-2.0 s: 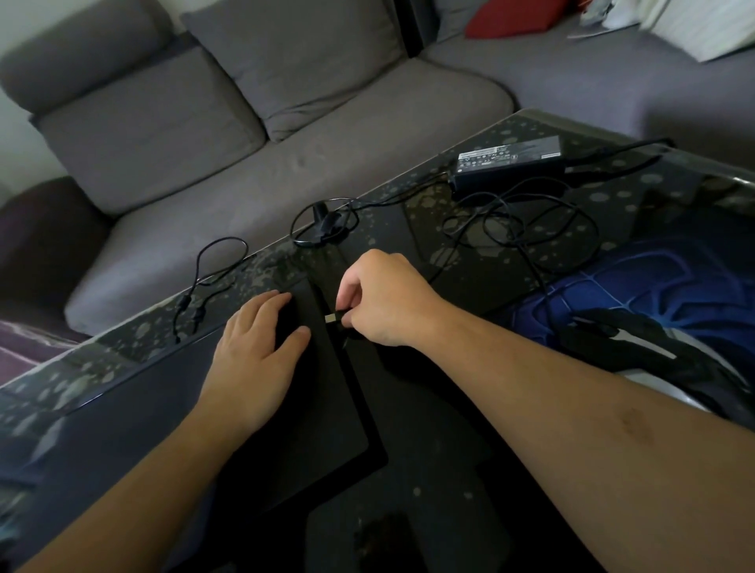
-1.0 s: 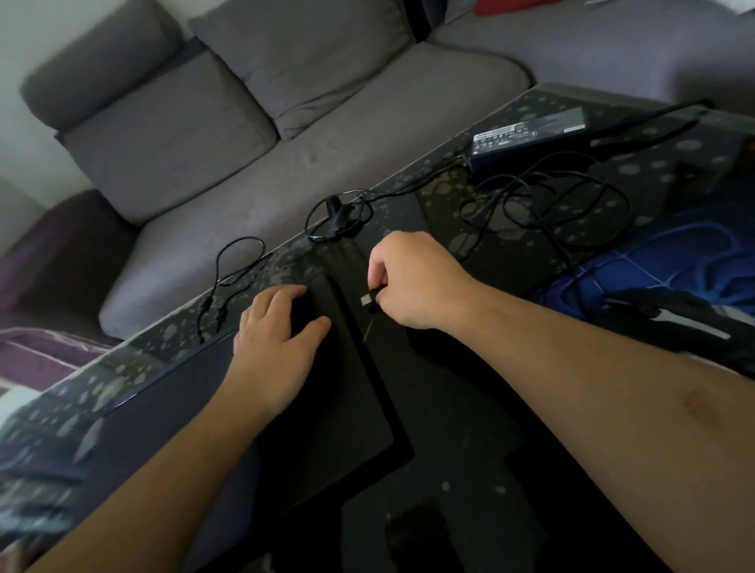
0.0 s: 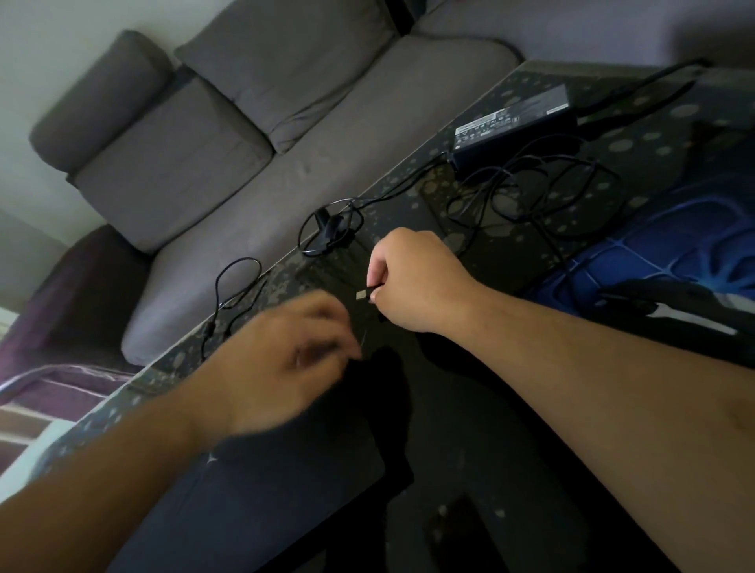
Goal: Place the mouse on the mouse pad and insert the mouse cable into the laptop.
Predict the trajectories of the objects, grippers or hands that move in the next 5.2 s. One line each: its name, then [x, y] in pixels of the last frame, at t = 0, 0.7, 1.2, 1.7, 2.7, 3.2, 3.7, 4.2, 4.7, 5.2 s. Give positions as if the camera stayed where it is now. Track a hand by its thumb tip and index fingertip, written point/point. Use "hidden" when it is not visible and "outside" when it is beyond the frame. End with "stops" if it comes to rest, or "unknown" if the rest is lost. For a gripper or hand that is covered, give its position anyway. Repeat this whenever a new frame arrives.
black mouse cable with USB plug: [368, 292] [363, 313] [315, 318] [306, 314] [334, 327] [340, 335] [342, 340] [342, 341] [342, 325] [336, 345]
black laptop: [230, 455] [230, 421] [216, 390] [215, 389] [205, 457] [211, 463] stops
left hand: [343, 363]/[360, 366] [384, 489]/[359, 433] [348, 488]/[326, 449] [338, 490]/[320, 451] [381, 491]/[347, 464] [392, 496]/[357, 469] [380, 467]/[366, 430] [307, 359]/[303, 334] stops
right hand: [376, 291]/[371, 291] [372, 305]/[357, 308] [323, 323]/[320, 310] [316, 318]/[315, 306] [338, 334]/[330, 327] [350, 332]/[342, 330] [349, 343]/[342, 334] [349, 335]/[338, 333] [358, 322]/[347, 319] [351, 344]/[342, 338]

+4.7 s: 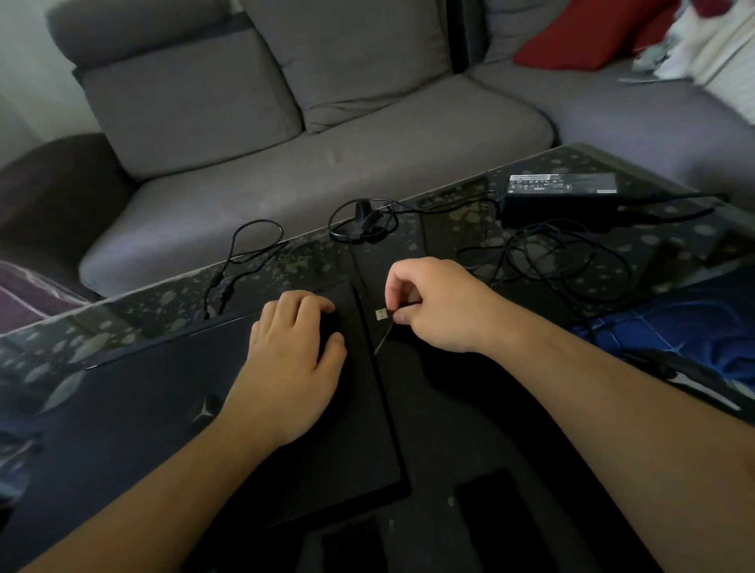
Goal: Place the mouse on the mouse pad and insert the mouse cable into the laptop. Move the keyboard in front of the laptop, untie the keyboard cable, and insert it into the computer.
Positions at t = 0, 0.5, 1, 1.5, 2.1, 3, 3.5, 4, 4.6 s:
black mouse cable with USB plug: [388, 313] [377, 329] [373, 333] [364, 334] [352, 336] stops
black laptop: [206, 413] [206, 413] [206, 413] [206, 413] [203, 421] [144, 428] stops
white and pink keyboard: hidden hidden hidden outside outside outside outside [29, 572] outside
left hand: [339, 333]/[337, 308] [339, 334]/[336, 309] [342, 334]/[344, 309] [321, 346]/[325, 320] [62, 544]/[6, 496] outside unknown
right hand: [394, 315]/[388, 309] [381, 333]/[377, 325] [389, 331]/[379, 326] [344, 354]/[370, 336] [307, 435]/[370, 380] [204, 523]/[230, 402] [164, 550]/[114, 464] [91, 524]/[80, 482] [394, 571]/outside

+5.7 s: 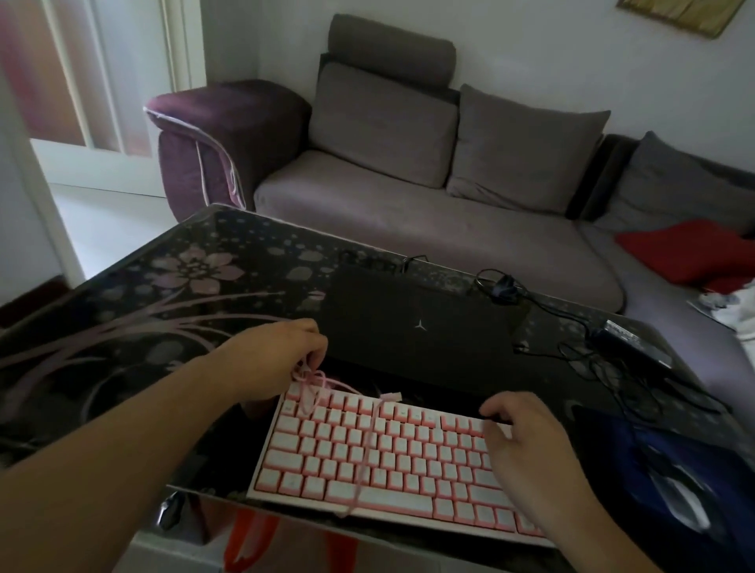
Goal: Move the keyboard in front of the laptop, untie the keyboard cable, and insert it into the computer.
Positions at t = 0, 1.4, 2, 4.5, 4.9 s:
pink keyboard cable: [313, 380] [325, 363] [327, 339] [216, 291] [201, 335]
left hand: [301, 377]/[320, 372] [311, 351]/[310, 351] [326, 346]/[321, 359] [222, 212]/[238, 242] [243, 259]/[255, 268]
right hand: [484, 422]/[474, 408] [386, 386]/[376, 361] [410, 538]/[398, 374] [414, 434]/[409, 373] [335, 367]/[323, 371]

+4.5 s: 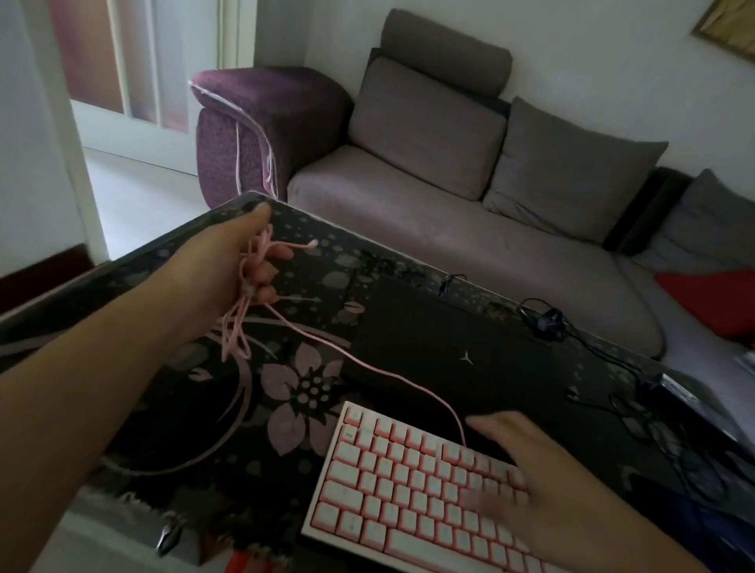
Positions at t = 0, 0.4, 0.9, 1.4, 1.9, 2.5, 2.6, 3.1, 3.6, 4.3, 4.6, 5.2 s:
pink keyboard cable: [248, 289] [227, 336] [253, 357] [264, 378] [233, 323] [232, 318] [230, 317] [238, 317] [241, 312] [234, 306] [236, 310] [245, 310]
left hand: [278, 209]/[289, 245] [291, 264]/[303, 276] [335, 308]/[332, 319] [342, 296]/[343, 301] [354, 298]/[358, 294] [358, 296]/[352, 301] [360, 296]/[354, 299] [352, 300]/[357, 300] [355, 292]/[360, 289] [344, 283]/[344, 288] [351, 286]/[353, 284] [353, 290]/[354, 292]
right hand: [477, 507]/[468, 423] [378, 401]/[364, 403] [352, 290]/[344, 296] [423, 312]/[412, 301] [422, 330]/[413, 316] stops

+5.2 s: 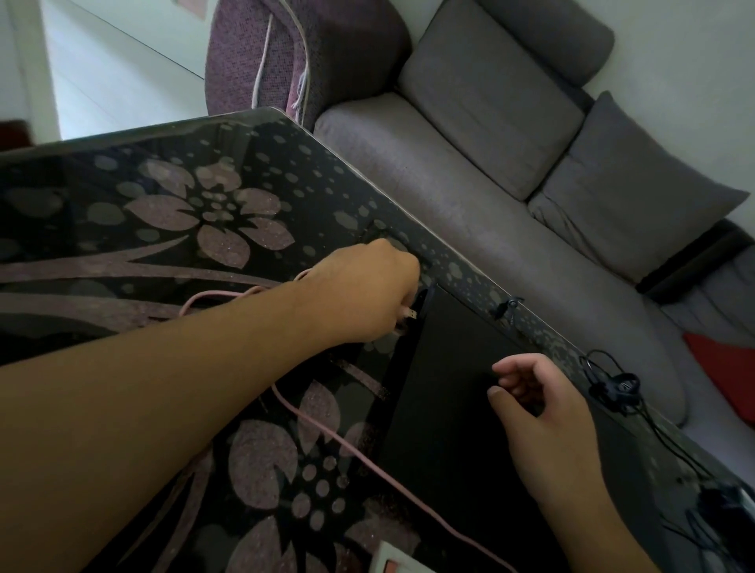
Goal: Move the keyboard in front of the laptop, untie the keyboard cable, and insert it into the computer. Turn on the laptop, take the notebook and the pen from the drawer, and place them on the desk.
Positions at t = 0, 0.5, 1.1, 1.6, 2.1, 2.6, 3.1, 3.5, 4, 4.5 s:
black laptop: [495, 447] [495, 447] [495, 447] [509, 425] [490, 408] [491, 404] [477, 363] [474, 349] [460, 344] [454, 342]
pink keyboard cable: [230, 295] [266, 295] [295, 289] stops
left hand: [402, 300]/[402, 303] [414, 310]/[420, 310] [427, 358]/[450, 305] [429, 510]/[420, 370] [418, 505]/[403, 391] [397, 485]/[446, 433] [385, 493]/[396, 398] [424, 488]/[395, 383] [418, 494]/[402, 385] [395, 477]/[392, 372]
right hand: [489, 392]/[490, 372] [488, 392]/[492, 375] [486, 392]/[491, 361] outside/[672, 550] outside outside outside outside outside outside

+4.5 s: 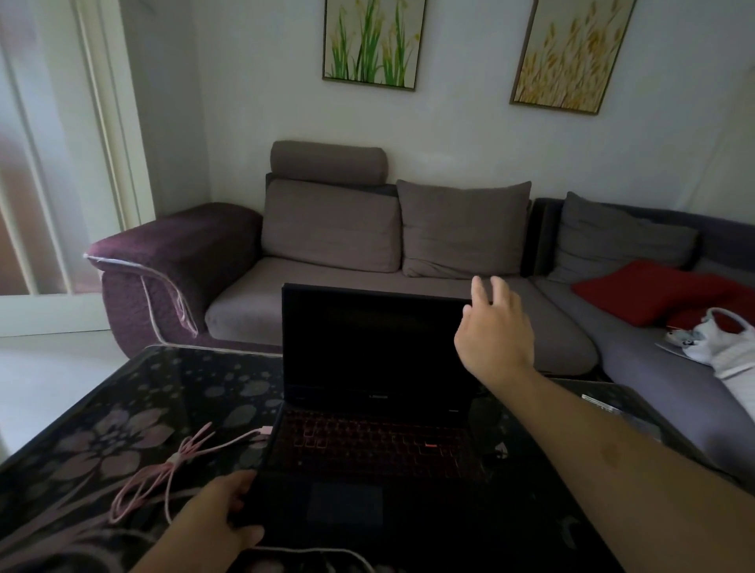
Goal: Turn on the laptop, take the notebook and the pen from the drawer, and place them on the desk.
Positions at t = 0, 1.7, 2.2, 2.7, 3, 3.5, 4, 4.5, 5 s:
black laptop: [375, 413] [375, 388] stops
left hand: [260, 541]/[256, 476] outside outside outside outside outside outside outside outside
right hand: [469, 308]/[480, 279] outside unknown

